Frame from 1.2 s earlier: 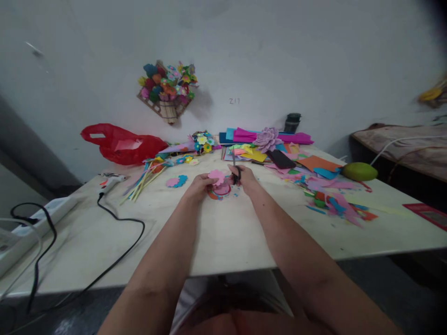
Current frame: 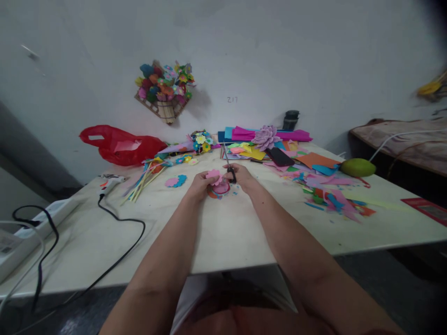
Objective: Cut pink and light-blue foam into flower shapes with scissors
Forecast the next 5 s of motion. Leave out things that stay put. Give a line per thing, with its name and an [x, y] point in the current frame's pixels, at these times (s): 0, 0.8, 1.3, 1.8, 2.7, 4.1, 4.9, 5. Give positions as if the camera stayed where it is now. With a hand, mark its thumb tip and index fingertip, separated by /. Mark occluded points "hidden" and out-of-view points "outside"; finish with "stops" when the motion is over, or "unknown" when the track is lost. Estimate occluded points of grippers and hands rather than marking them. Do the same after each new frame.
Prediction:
black-handled scissors: [229, 166] [220, 174] stops
left hand: [221, 178]/[218, 177] [216, 172]/[213, 172] [215, 172]/[212, 171] stops
right hand: [223, 175]/[224, 168] [218, 179]/[223, 185] stops

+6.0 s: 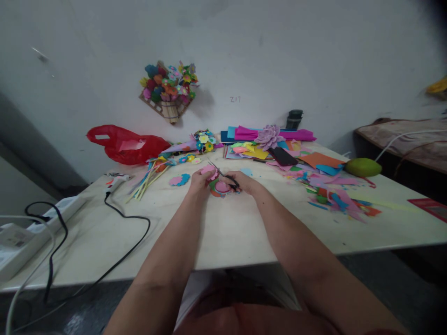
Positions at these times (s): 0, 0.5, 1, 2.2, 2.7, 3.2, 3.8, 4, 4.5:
black-handled scissors: [221, 173] [221, 173] [224, 171] [233, 164] [235, 162] [241, 160] [237, 161] [229, 164] [229, 166]
pink foam flower: [210, 172] [209, 172] [210, 173] [223, 176] [225, 175] [226, 169] [225, 169] [222, 176] [220, 177]
left hand: [217, 170]/[213, 168] [218, 170]/[213, 168] [218, 170]/[215, 169] [230, 181]/[227, 169] [225, 174]/[221, 175] [226, 175]/[224, 167] [222, 169]/[219, 162] [223, 172]/[221, 171] [226, 181]/[222, 179]
right hand: [220, 179]/[226, 184] [220, 179]/[226, 184] [221, 176]/[225, 180] [225, 172]/[228, 166] [228, 169]/[231, 163] [229, 165]/[235, 161] [230, 170]/[232, 162] [227, 177]/[225, 167] [227, 177]/[225, 168]

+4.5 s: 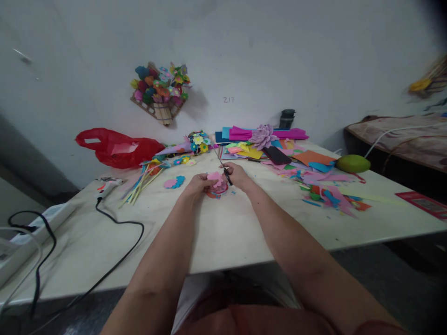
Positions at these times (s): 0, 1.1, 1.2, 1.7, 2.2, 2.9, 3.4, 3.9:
black-handled scissors: [223, 167] [218, 173] stops
pink foam flower: [215, 179] [204, 169] stops
left hand: [220, 182]/[217, 180] [211, 168]/[206, 168] stops
right hand: [222, 178]/[219, 169] [215, 179]/[221, 184] stops

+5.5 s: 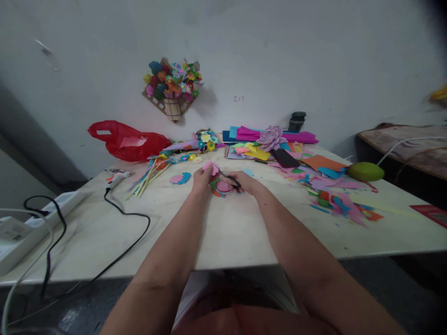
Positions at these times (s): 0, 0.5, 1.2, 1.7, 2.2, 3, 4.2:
black-handled scissors: [223, 174] [223, 174] [224, 173] [225, 171] [225, 171] [224, 171] [230, 166]
pink foam flower: [210, 168] [210, 168] [211, 168] [213, 169] [215, 170] [218, 172] [218, 173]
left hand: [215, 162]/[214, 168] [216, 163]/[214, 167] [218, 165]/[215, 168] [220, 166]/[215, 170] [220, 167]/[214, 170] [222, 169]/[216, 173] [222, 170]/[217, 172]
right hand: [220, 181]/[227, 184] [221, 179]/[226, 184] [222, 179]/[225, 182] [221, 178]/[225, 180] [221, 178]/[224, 181] [219, 179]/[227, 181] [225, 174]/[226, 174]

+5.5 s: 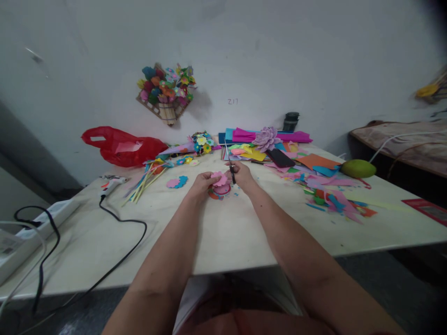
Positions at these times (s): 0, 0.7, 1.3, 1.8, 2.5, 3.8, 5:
black-handled scissors: hidden [230, 164] [224, 169] [221, 171] stops
left hand: [224, 178]/[218, 181] [225, 180]/[221, 183] [219, 171]/[215, 175] [216, 169]/[214, 172] [216, 169]/[212, 173] stops

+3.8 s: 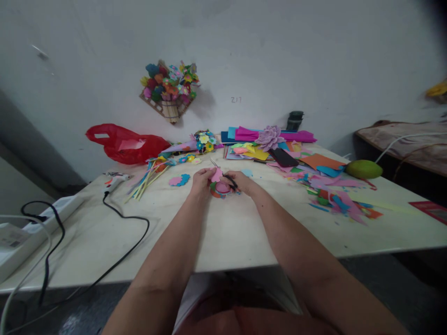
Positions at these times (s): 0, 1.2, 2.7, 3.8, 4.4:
black-handled scissors: [222, 173] [222, 173] [234, 164] [232, 169] [234, 163]
pink foam flower: [217, 175] [217, 175] [221, 177] [228, 187] [222, 179]
left hand: [218, 168]/[213, 171] [218, 168]/[212, 171] [223, 171]/[220, 172] [233, 183]/[229, 166] [224, 172]/[221, 174]
right hand: [218, 180]/[225, 183] [219, 179]/[224, 183] [229, 172]/[227, 167] [228, 177]/[226, 166] [228, 173]/[229, 164]

